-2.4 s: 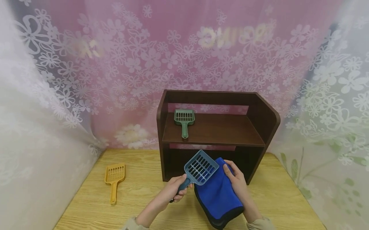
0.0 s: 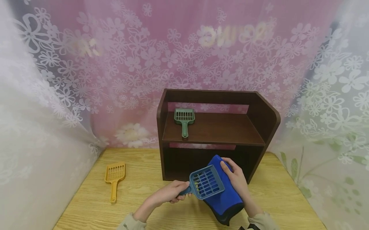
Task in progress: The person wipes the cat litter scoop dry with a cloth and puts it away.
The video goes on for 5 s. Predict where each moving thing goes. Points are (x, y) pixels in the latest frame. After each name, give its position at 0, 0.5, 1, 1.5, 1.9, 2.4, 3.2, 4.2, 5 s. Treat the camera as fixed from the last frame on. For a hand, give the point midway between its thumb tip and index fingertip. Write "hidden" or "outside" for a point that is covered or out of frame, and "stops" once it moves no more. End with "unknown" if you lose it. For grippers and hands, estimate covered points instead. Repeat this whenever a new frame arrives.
blue litter scoop: (204, 183) (203, 189) (205, 192) (207, 198) (205, 193) (202, 187) (198, 169) (197, 164) (202, 172)
blue cloth with black edge: (225, 192) (227, 189) (227, 190) (224, 191) (227, 191) (226, 191) (216, 185) (197, 200) (214, 189)
left hand: (194, 189) (195, 187) (196, 191) (195, 195) (194, 192) (192, 188) (192, 178) (195, 175) (197, 182)
right hand: (224, 160) (217, 162) (207, 169) (203, 174) (211, 168) (220, 163) (226, 158) (214, 173) (231, 164)

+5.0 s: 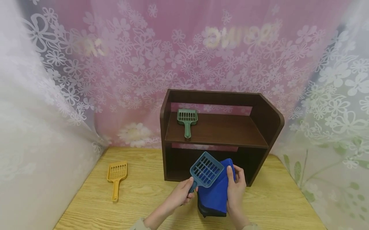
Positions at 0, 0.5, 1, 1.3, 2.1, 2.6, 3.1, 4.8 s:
blue litter scoop: (204, 172) (206, 171) (212, 153) (214, 138) (213, 121) stops
blue cloth with black edge: (216, 190) (225, 185) (225, 189) (226, 190) (230, 193) (229, 195) (227, 195) (220, 193)
left hand: (200, 183) (200, 180) (203, 163) (208, 147) (217, 127) (219, 128) (217, 127) (117, 170)
right hand: (233, 166) (242, 161) (241, 165) (241, 166) (245, 169) (244, 170) (242, 171) (233, 168)

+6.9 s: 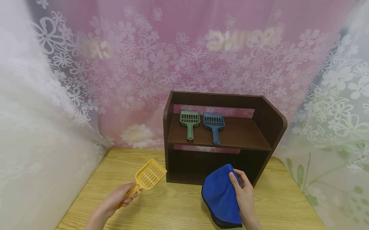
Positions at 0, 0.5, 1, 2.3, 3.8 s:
yellow litter scoop: (148, 178) (163, 181) (184, 185) (195, 179) (203, 180)
blue cloth with black edge: (221, 195) (221, 194) (221, 184) (215, 168) (223, 172)
left hand: (144, 185) (159, 188) (178, 189) (197, 183) (203, 185)
right hand: (234, 171) (234, 169) (230, 163) (198, 177) (212, 168)

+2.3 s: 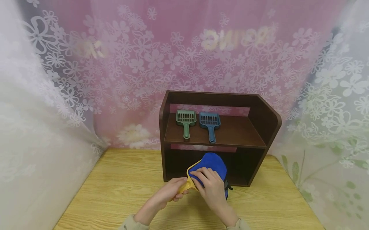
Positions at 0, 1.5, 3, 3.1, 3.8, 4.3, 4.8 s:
yellow litter scoop: (191, 178) (200, 179) (196, 171) (197, 171) (199, 170) (207, 178) (197, 170)
blue cloth with black edge: (212, 167) (220, 170) (219, 191) (219, 192) (215, 191) (212, 191) (212, 196)
left hand: (194, 182) (200, 184) (192, 179) (193, 179) (195, 180) (200, 185) (192, 175)
right hand: (195, 176) (208, 167) (231, 166) (230, 166) (227, 162) (222, 157) (222, 166)

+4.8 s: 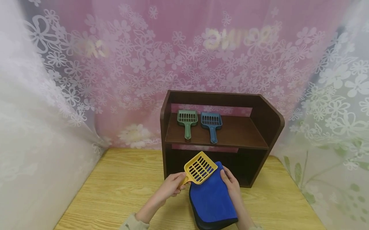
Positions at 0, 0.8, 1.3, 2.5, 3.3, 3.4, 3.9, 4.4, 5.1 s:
yellow litter scoop: (198, 171) (204, 188) (202, 195) (202, 181) (199, 171) (199, 169) (201, 168) (203, 171) (204, 182)
blue cloth with black edge: (213, 197) (225, 193) (226, 191) (219, 195) (207, 194) (205, 196) (200, 203) (208, 195) (220, 194)
left hand: (193, 175) (193, 190) (193, 192) (192, 184) (197, 179) (197, 179) (199, 179) (200, 181) (199, 188)
right hand: (223, 167) (215, 165) (204, 175) (221, 162) (225, 168) (223, 170) (220, 176) (227, 169) (227, 160)

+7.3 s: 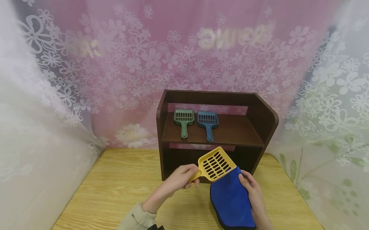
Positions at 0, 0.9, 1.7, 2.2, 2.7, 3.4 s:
yellow litter scoop: (213, 166) (235, 128) (233, 121) stops
blue cloth with black edge: (232, 199) (238, 201) (242, 203) (242, 204) (240, 204) (267, 195)
left hand: (204, 171) (231, 136) (241, 128) (243, 128) (240, 127) (223, 145)
right hand: (242, 171) (249, 175) (254, 180) (254, 181) (253, 180) (273, 171)

